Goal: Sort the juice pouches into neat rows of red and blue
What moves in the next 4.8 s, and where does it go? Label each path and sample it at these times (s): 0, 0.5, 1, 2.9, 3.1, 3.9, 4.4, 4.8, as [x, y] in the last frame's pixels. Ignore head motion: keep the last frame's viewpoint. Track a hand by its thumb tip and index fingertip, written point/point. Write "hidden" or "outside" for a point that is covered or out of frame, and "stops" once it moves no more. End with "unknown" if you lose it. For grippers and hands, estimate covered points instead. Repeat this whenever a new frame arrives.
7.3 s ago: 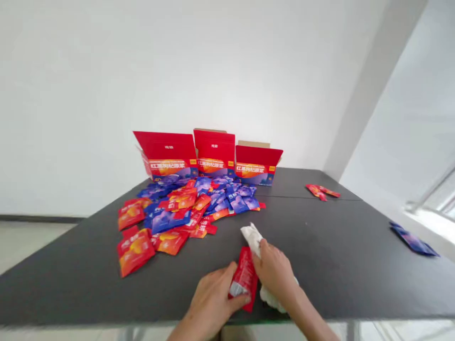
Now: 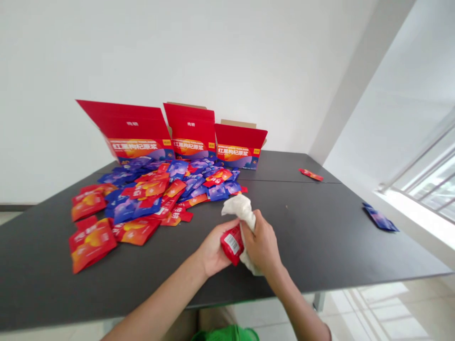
white cloth: [243, 218] [283, 220] [232, 238] [284, 220] [284, 220] [284, 220] [303, 236] [255, 236]
red juice pouch: [235, 241] [243, 240] [227, 249] [194, 207] stops
red juice pouch: [311, 175] [311, 175] [311, 175] [305, 172] [300, 175] [200, 233] [202, 241] [218, 238]
right hand: [245, 226]/[244, 224] [283, 216]/[281, 219] [235, 241]/[235, 230] [302, 179]/[309, 175] [303, 179]/[308, 178] [251, 239]/[233, 232] [275, 221]/[283, 207] [249, 226]/[253, 227]

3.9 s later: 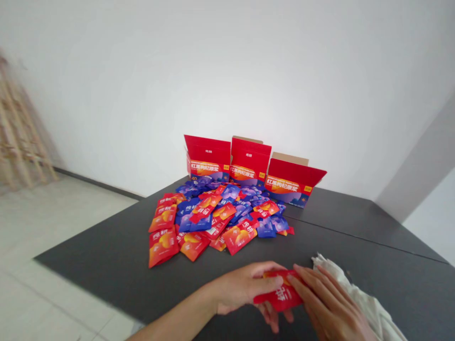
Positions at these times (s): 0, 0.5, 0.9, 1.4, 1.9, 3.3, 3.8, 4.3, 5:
white cloth: [359, 300] [384, 332] [312, 301] [313, 309] [301, 332] [305, 337] [303, 339] [325, 335] [316, 334]
red juice pouch: [281, 290] [264, 289] [280, 292] [283, 296] [294, 291] [287, 326] [302, 323] [290, 320] [285, 320]
left hand: [284, 277]/[293, 282] [254, 284]/[248, 287] [260, 289]/[259, 304] [265, 294]/[261, 309] [263, 294]/[259, 312] [255, 316]/[261, 317] stops
right hand: [307, 304]/[287, 285] [333, 285]/[346, 269] [303, 282]/[306, 284] [287, 278]/[284, 273] [278, 280]/[275, 276] [281, 297]/[276, 290] [279, 298]/[274, 292] [289, 296]/[283, 291] [281, 297]/[275, 293]

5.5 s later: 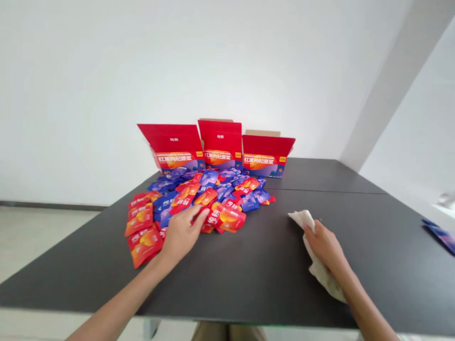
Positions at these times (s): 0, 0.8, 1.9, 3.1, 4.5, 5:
white cloth: [318, 254] [329, 246] [333, 234] [275, 258] [270, 272] [308, 265]
blue juice pouch: [441, 236] [441, 236] [317, 239] [264, 269] [268, 291] [273, 285]
right hand: [306, 227]/[308, 233] [318, 223]/[324, 224] [336, 250]/[323, 243] [275, 262]/[274, 252] [283, 277]/[280, 269] [306, 251]/[310, 255]

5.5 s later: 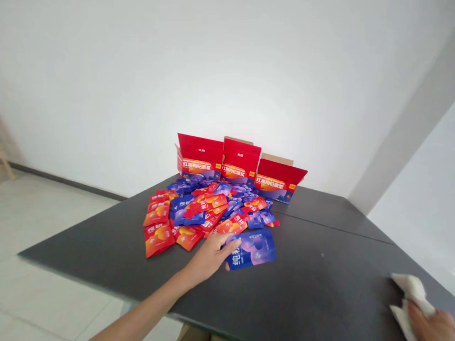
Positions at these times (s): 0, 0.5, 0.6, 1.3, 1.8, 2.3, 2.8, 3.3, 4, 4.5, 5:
white cloth: [354, 298] [411, 292] stops
red juice pouch: [231, 226] [231, 226] [231, 226] [231, 226] [231, 226] [231, 226] [234, 225] [239, 245] stops
blue juice pouch: [251, 249] [258, 253] [268, 260] [324, 219] [305, 213] stops
blue juice pouch: [255, 221] [255, 221] [255, 221] [255, 221] [255, 221] [255, 221] [257, 218] [248, 229] [256, 223] [314, 213] [309, 214]
left hand: [241, 242]/[235, 256] [253, 235]/[237, 244] [263, 241]/[246, 247] [249, 243]/[253, 238] [245, 247]/[252, 241] [241, 231]/[247, 224] [242, 225]/[245, 223] [252, 223]/[257, 232] [253, 232]/[257, 226] [244, 227]/[247, 219] [245, 228]/[249, 219]

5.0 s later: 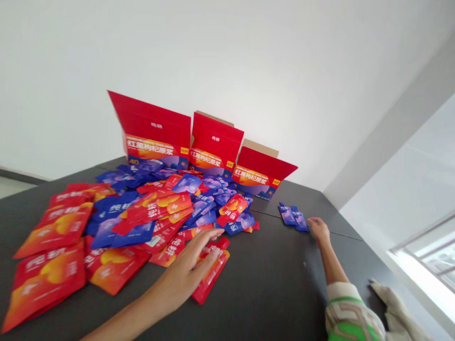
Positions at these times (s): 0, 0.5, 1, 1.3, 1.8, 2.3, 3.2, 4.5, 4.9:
red juice pouch: [233, 207] [233, 207] [243, 213] [234, 212] [266, 223] stops
blue juice pouch: [241, 224] [241, 224] [240, 226] [230, 222] [221, 246] [212, 250] [198, 283] [221, 255] [217, 251]
blue juice pouch: hidden hidden hidden hidden [233, 206] [226, 217] [208, 248] [222, 246] [217, 243]
left hand: [216, 250]/[223, 234] [207, 241]/[213, 228] [216, 244]/[221, 238] [218, 244]/[225, 241] [224, 231]/[234, 244] [225, 236]/[231, 235] [212, 229]/[203, 249] [210, 243]/[200, 273] [206, 245]/[199, 271]
right hand: [309, 218]/[307, 219] [236, 236]/[233, 217] [253, 226]/[248, 217] [244, 226]/[240, 218] [216, 256]/[209, 255] unknown

